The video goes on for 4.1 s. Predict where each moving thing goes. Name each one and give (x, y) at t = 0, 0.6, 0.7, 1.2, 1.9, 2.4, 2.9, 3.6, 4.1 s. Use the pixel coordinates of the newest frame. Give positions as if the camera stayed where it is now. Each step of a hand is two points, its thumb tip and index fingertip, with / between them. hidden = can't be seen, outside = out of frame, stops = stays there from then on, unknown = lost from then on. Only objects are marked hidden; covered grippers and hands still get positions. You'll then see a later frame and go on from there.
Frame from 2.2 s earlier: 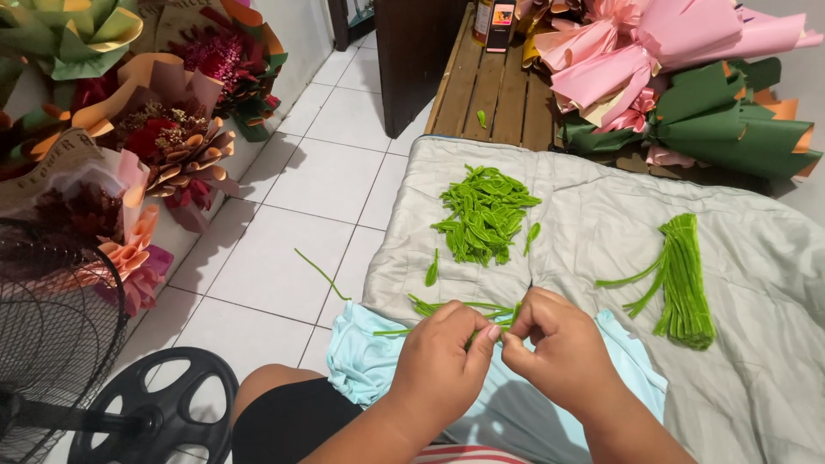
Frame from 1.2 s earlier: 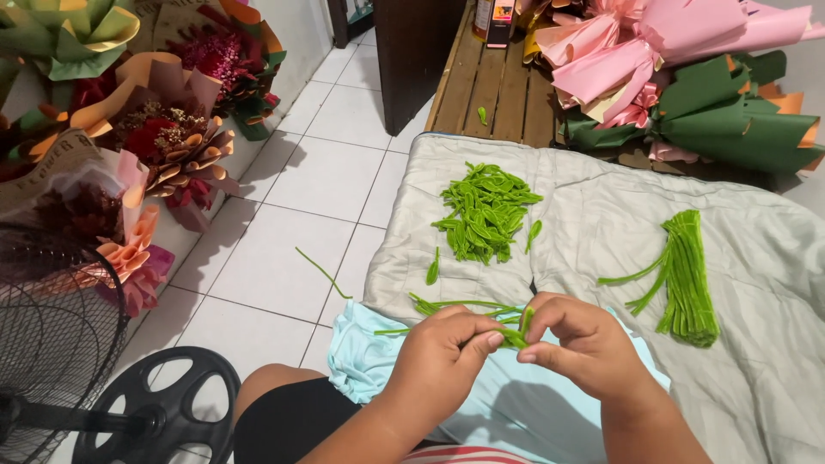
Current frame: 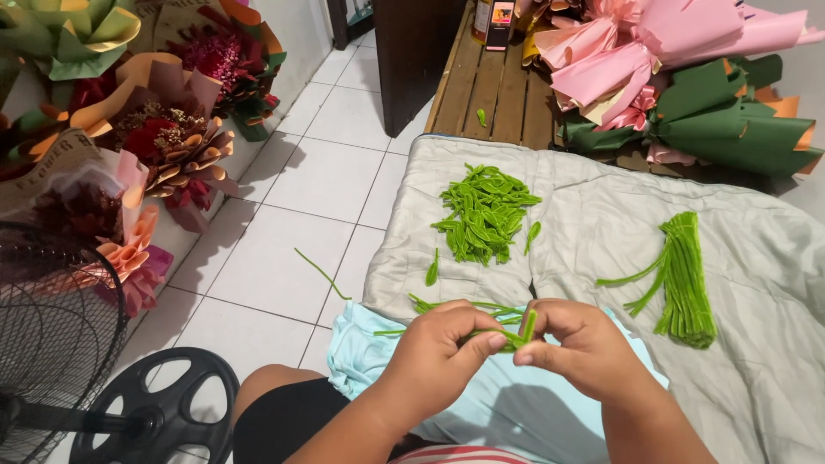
green pipe cleaner leaf: (511, 338) (501, 335) (493, 328) (494, 330) (469, 326) (471, 326) (466, 319) (467, 324) (473, 310)
left hand: (502, 337)/(503, 341) (494, 332)/(492, 338) (486, 325)/(482, 330) (480, 322)/(471, 344) (494, 323)/(507, 322) (501, 342)/(495, 330) (494, 327)/(494, 315) (495, 331)/(484, 335) (487, 317)/(494, 314)
right hand: (515, 353)/(531, 354) (529, 343)/(547, 352) (518, 341)/(523, 311) (516, 331)/(515, 321) (502, 350)/(506, 355) (500, 346)/(495, 345) (508, 336)/(508, 331) (515, 334)/(516, 357) (501, 343)/(504, 366)

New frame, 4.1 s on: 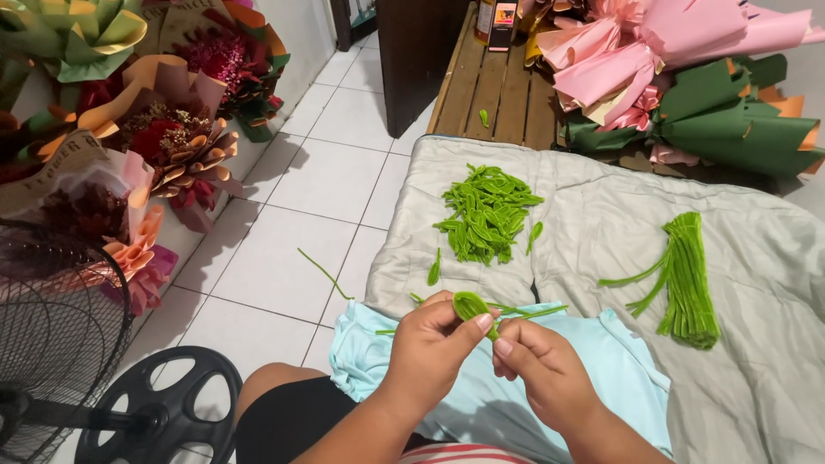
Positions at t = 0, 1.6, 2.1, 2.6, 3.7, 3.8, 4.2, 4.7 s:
long green pipe cleaner: (516, 314) (494, 312) (488, 318) (465, 289) (464, 301) (463, 301) (421, 278) (427, 282)
right hand: (501, 343)/(504, 366) (480, 326)/(473, 296) (482, 317)/(482, 320) (490, 300)/(483, 303) (482, 294)/(477, 293) (483, 292)/(476, 290) (472, 320)/(467, 317) (472, 323)/(474, 320)

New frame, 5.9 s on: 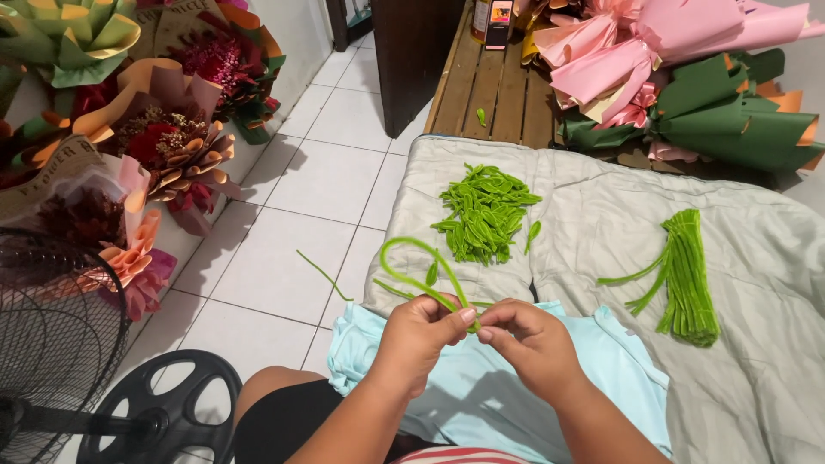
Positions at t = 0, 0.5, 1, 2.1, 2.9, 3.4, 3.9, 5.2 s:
long green pipe cleaner: (429, 280) (439, 282) (438, 297) (444, 304) (453, 315) (454, 318) (491, 282) (505, 297)
left hand: (474, 313)/(456, 327) (478, 320)/(467, 335) (466, 310)/(474, 316) (423, 280)/(432, 284) (408, 275)/(421, 285) (399, 269)/(417, 282) (431, 295)/(431, 306) (463, 308)/(472, 299)
right hand: (482, 331)/(480, 329) (478, 335)/(477, 345) (492, 338)/(502, 352) (498, 343)/(508, 358) (507, 355)/(515, 368) (507, 355)/(510, 365) (561, 277)/(562, 268) (495, 300)/(483, 298)

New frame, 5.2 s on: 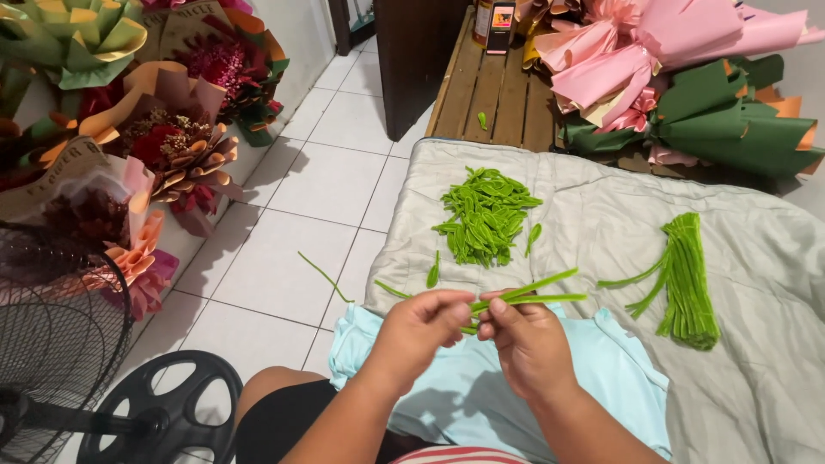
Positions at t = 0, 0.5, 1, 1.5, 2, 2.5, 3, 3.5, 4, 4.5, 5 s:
long green pipe cleaner: (505, 299) (486, 311) (486, 314) (491, 307) (493, 308) (494, 306) (494, 309) (493, 314) (493, 327) (496, 334) (499, 328)
left hand: (464, 309)/(473, 301) (466, 312)/(463, 321) (469, 315)/(465, 323) (471, 312)/(472, 312) (476, 315)/(474, 320) (476, 317)/(472, 327) (476, 322)/(474, 328) (480, 332)/(485, 331) (486, 339)/(481, 343) (487, 344)/(482, 350) (489, 342)/(487, 346)
right hand: (496, 302)/(484, 299) (483, 317)/(480, 313) (490, 324)/(490, 311) (496, 313)/(492, 316) (493, 316)/(488, 315) (493, 320)/(495, 321) (496, 325)/(501, 316) (493, 327)/(496, 327) (497, 333)/(507, 327) (502, 338)/(490, 332) (510, 328)/(511, 329)

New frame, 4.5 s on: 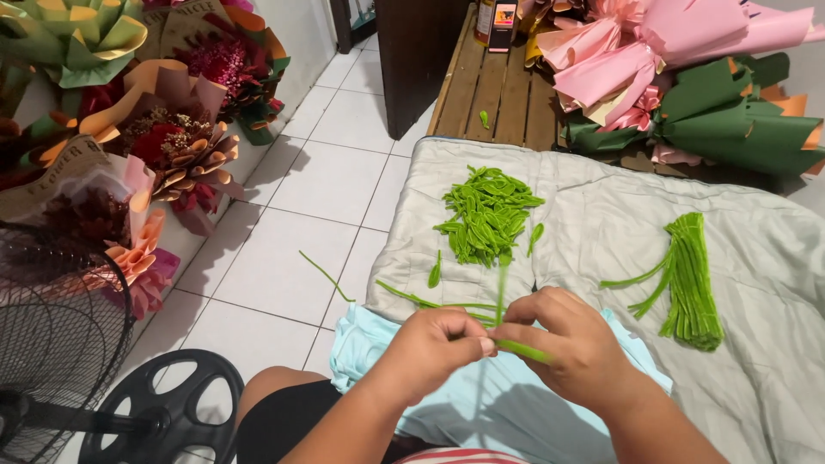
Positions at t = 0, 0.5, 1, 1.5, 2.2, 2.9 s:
long green pipe cleaner: (500, 335) (503, 329) (511, 351) (521, 349) (500, 331) (475, 309)
left hand: (491, 344)/(486, 350) (493, 342)/(491, 346) (496, 350)/(498, 354) (502, 354)/(491, 366) (484, 347)/(483, 334) (475, 312)/(473, 318)
right hand: (507, 339)/(495, 333) (515, 329)/(515, 330) (514, 347)/(505, 339) (516, 350)/(522, 358) (502, 335)/(512, 345) (486, 327)/(479, 332)

